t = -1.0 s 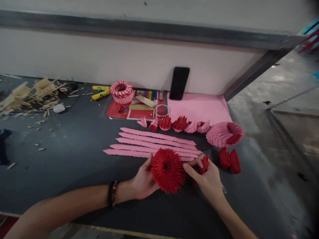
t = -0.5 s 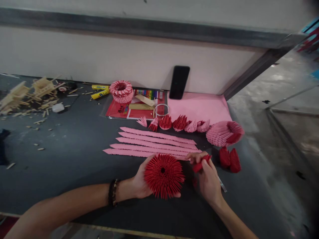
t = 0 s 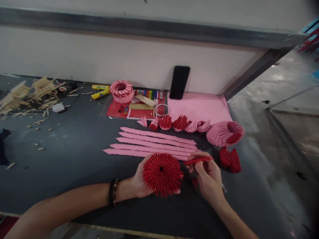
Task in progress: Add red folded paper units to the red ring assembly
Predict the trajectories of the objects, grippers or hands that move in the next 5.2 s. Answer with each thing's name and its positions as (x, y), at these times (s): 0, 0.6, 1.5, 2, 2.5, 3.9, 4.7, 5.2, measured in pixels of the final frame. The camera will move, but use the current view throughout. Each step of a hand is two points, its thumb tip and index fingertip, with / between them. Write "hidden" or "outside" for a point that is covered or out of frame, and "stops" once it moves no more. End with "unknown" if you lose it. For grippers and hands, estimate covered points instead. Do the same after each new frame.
stack of red folded paper units: (198, 160) (192, 161) (189, 166) (190, 166) (204, 157) (195, 162) (191, 162) (191, 163)
right hand: (196, 160)/(194, 156) (191, 161)/(191, 159) (184, 166)/(183, 164) (182, 168)/(182, 164) (199, 159)/(199, 157) (197, 160)/(193, 161) (192, 161)/(188, 162) (186, 164)/(183, 163)

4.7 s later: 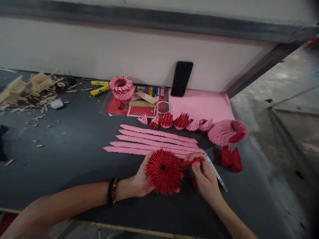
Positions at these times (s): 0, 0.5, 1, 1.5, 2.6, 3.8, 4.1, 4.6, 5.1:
right hand: (194, 160)/(190, 162) (187, 163)/(184, 162) (184, 166)/(184, 160) (184, 165)/(187, 162) (183, 166)/(184, 160) (186, 164)/(190, 159) (185, 164)/(188, 159) (183, 166)/(185, 162) (183, 167)/(184, 161)

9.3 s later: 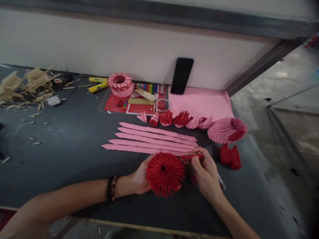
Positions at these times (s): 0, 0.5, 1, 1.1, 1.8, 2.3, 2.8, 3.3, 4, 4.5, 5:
stack of red folded paper units: (192, 157) (190, 159) (189, 158) (189, 161) (190, 162) (207, 157) (198, 169) (197, 161) (187, 162) (187, 161) (185, 164)
right hand: (194, 156)/(194, 152) (189, 160)/(188, 150) (190, 160)/(189, 152) (186, 162)/(185, 158) (185, 165)/(188, 159) (201, 160)/(206, 152) (182, 165)/(183, 166) (198, 156)/(196, 154) (191, 160)/(187, 161) (189, 159)/(187, 159) (186, 165)/(180, 159)

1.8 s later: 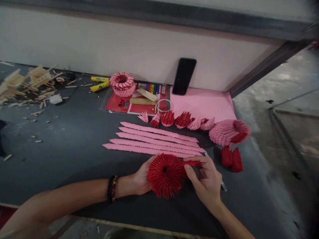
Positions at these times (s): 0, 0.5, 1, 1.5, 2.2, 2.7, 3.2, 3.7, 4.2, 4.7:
stack of red folded paper units: (191, 163) (209, 159) (199, 170) (199, 163) (189, 163) (188, 163) (187, 165) (190, 164) stops
left hand: (163, 155)/(174, 159) (162, 155)/(172, 161) (164, 157)/(174, 157) (161, 151)/(177, 159) (163, 156)/(175, 161) (162, 155)/(177, 160) (163, 155)/(175, 162) (165, 156)/(174, 166) (164, 154)/(173, 164) (165, 154)/(177, 160)
right hand: (186, 166)/(189, 160) (203, 161)/(208, 154) (183, 166)/(184, 167) (199, 158)/(197, 155) (193, 161)/(189, 162) (191, 160)/(188, 160) (187, 166)/(181, 160) (184, 166)/(184, 161) (184, 166)/(185, 162) (185, 166)/(186, 162)

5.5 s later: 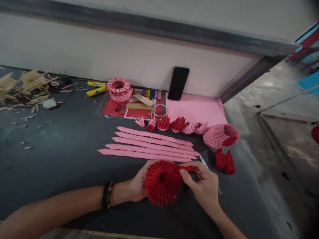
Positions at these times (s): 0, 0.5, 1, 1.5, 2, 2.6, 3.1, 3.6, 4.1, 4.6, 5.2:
red paper ring assembly: (163, 183) (162, 183) (163, 179) (162, 172) (162, 178) (167, 195) (167, 200) (165, 185) stops
stack of red folded paper units: (187, 169) (205, 162) (194, 172) (194, 168) (193, 175) (192, 178) (186, 178) (193, 165) (186, 159) (185, 164) (182, 164)
left hand: (161, 159)/(172, 166) (159, 160)/(170, 166) (157, 156)/(169, 161) (155, 154)/(169, 152) (158, 157)/(171, 160) (164, 165)/(176, 182) (165, 168)/(176, 186) (161, 160)/(176, 165) (161, 160)/(174, 162) (163, 161)/(177, 161) (161, 160)/(174, 167)
right hand: (181, 170)/(182, 167) (196, 162)/(200, 159) (180, 168)/(180, 169) (190, 162)/(188, 170) (180, 170)/(192, 177) (173, 178)/(189, 181) (168, 181)/(184, 180) (197, 156)/(195, 163) (190, 158)/(187, 156) (189, 159)/(184, 156) (186, 162)/(181, 159)

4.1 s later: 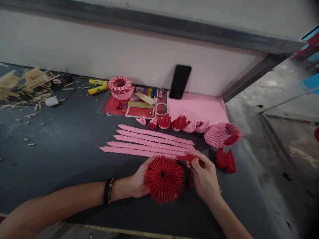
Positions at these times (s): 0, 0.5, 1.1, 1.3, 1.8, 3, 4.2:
right hand: (191, 157)/(188, 155) (190, 157)/(185, 155) (186, 160)/(182, 157) (191, 158)/(183, 156) (188, 160)/(184, 155) (184, 161)/(181, 161) (183, 165)/(181, 162)

